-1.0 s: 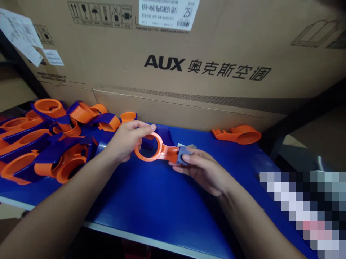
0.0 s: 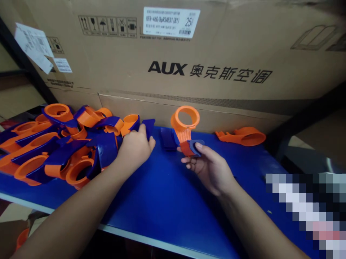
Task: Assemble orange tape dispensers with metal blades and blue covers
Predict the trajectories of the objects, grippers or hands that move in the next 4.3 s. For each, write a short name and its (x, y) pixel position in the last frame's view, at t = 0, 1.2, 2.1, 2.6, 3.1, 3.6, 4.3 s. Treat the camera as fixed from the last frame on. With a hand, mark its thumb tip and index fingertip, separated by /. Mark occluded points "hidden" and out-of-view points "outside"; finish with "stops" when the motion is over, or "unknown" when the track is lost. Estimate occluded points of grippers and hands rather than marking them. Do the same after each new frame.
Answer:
orange tape dispenser body with blue side cap: (185, 130) (191, 132) (184, 134) (182, 137) (182, 140) (183, 142) (196, 153)
curved blue plastic cover: (146, 127) (172, 146) (171, 143) (172, 147) (169, 144) (169, 146) (185, 136)
left hand: (152, 136)/(146, 127) (160, 147)/(174, 130) (156, 136)/(174, 130) (162, 141)/(178, 138) (159, 138)/(176, 136) (161, 140)/(178, 140) (184, 150)/(181, 153)
right hand: (193, 141)/(186, 143) (198, 146)/(189, 145) (193, 150)/(186, 149) (194, 149)/(185, 149) (190, 150)/(183, 148) (188, 152)/(182, 151) (202, 143)/(186, 150)

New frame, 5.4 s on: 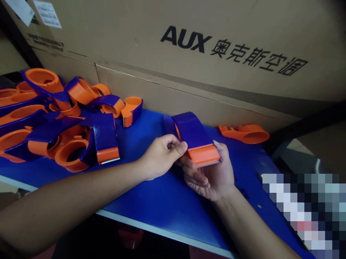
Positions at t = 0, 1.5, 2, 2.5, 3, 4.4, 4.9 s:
orange tape dispenser body with blue side cap: (200, 149) (201, 150) (201, 149) (191, 129) (181, 121) (138, 110) (138, 110)
curved blue plastic cover: (191, 130) (192, 130) (193, 129) (178, 126) (168, 117) hidden (146, 107)
curved blue plastic cover: (169, 124) (169, 124) (169, 124) (169, 124) hidden (193, 109) (200, 137)
left hand: (194, 140)/(182, 150) (192, 141)/(184, 150) (192, 140)/(184, 147) (195, 145)/(175, 126) (183, 137)/(169, 109) (182, 85)/(179, 89) (177, 122)/(179, 124)
right hand: (212, 138)/(188, 150) (211, 138)/(191, 157) (211, 139)/(192, 157) (190, 140)/(182, 140) (197, 135)/(176, 133) (166, 162)/(164, 159) (190, 147)/(205, 124)

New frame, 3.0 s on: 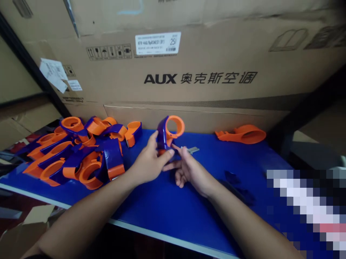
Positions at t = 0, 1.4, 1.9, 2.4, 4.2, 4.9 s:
orange tape dispenser body with blue side cap: (172, 135) (138, 134) stops
curved blue plastic cover: (162, 134) hidden (144, 130) stops
curved blue plastic cover: hidden (178, 124) (185, 146) (200, 145) (182, 164) (182, 164)
orange tape dispenser body: (242, 135) (242, 135) (242, 135) (242, 135) (215, 117) (180, 134)
left hand: (171, 149)/(158, 129) (166, 109)/(165, 112) (167, 137)/(170, 139) (179, 149)/(183, 148) (174, 147)/(172, 143) (163, 138)/(156, 119)
right hand: (180, 145)/(170, 146) (161, 171)/(162, 170) (176, 155)/(186, 135) (195, 144)/(193, 136) (196, 122)/(203, 121) (181, 147)/(197, 125)

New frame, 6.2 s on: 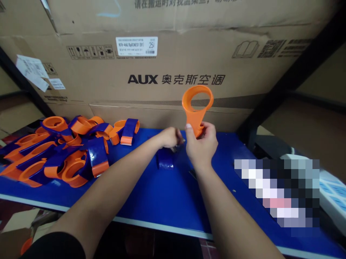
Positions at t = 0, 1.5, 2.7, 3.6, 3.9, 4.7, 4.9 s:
orange tape dispenser body: (196, 112) (166, 129) (170, 129) (170, 128) (170, 127) (168, 126) (163, 127)
serrated metal blade: (179, 143) (146, 147) (153, 145) (152, 145) (154, 149) (157, 149) (160, 152)
left hand: (182, 133)/(179, 131) (149, 135)/(148, 140) (154, 143)/(152, 140) (155, 147)/(156, 140) (155, 146)/(151, 143) (154, 143)/(155, 143) (158, 144)/(158, 146)
right hand: (187, 124)/(196, 123) (174, 128)/(162, 135) (177, 129)/(164, 135) (179, 130)/(165, 135) (178, 131)/(166, 135) (173, 134)/(162, 136) (170, 136)/(160, 138)

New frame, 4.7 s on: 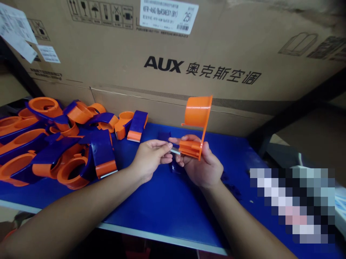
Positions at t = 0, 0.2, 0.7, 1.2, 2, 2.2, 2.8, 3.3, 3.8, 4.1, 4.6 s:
orange tape dispenser body: (198, 127) (190, 128) (201, 128) (201, 127) (198, 127) (198, 127) (201, 128) (191, 128) (198, 127) (191, 127) (191, 126)
serrated metal blade: (175, 152) (179, 155) (178, 149) (177, 148) (178, 151) (177, 151) (175, 150) (180, 156) (184, 154) (184, 156) (181, 156)
left hand: (172, 144)/(172, 144) (177, 146)/(176, 149) (175, 143)/(170, 143) (174, 140)/(169, 140) (176, 142)/(170, 141) (174, 143)/(170, 142) (171, 143)/(170, 143) (181, 147)/(178, 151) (179, 147)/(181, 152) (179, 154)/(184, 163) (179, 155)/(183, 157)
right hand: (202, 138)/(185, 138) (197, 139)/(181, 140) (209, 134)/(189, 136) (209, 134)/(189, 137) (207, 135)/(188, 138) (207, 135)/(186, 139) (209, 137)/(189, 140) (199, 140)/(183, 142) (201, 142)/(187, 140) (199, 144)/(184, 142) (196, 145)/(181, 143)

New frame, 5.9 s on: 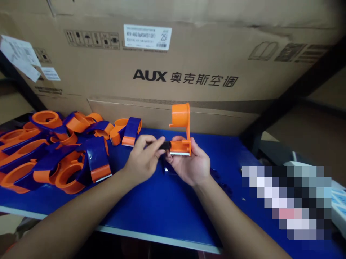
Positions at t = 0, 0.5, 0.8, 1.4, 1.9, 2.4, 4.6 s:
curved blue plastic cover: (158, 142) (158, 142) (158, 142) (158, 142) (158, 142) hidden (177, 125)
orange tape dispenser body: (183, 129) (182, 129) (179, 131) (177, 132) (169, 134) (158, 137) (211, 118)
serrated metal blade: (180, 153) (179, 155) (177, 156) (176, 157) (173, 160) hidden (197, 156)
black cylindrical roller: (165, 145) (156, 148) (152, 144) (158, 149) (164, 154) (157, 157) (202, 152)
left hand: (159, 148)/(164, 136) (160, 153)/(164, 146) (158, 151)/(158, 132) (164, 155)/(154, 149) (168, 161)/(163, 156) (171, 162)/(164, 159) (182, 118)/(179, 115)
right hand: (192, 134)/(177, 138) (190, 135)/(175, 139) (188, 135)/(172, 141) (185, 137)/(171, 142) (179, 139)/(166, 145) (169, 143)/(160, 150) (223, 135)/(202, 136)

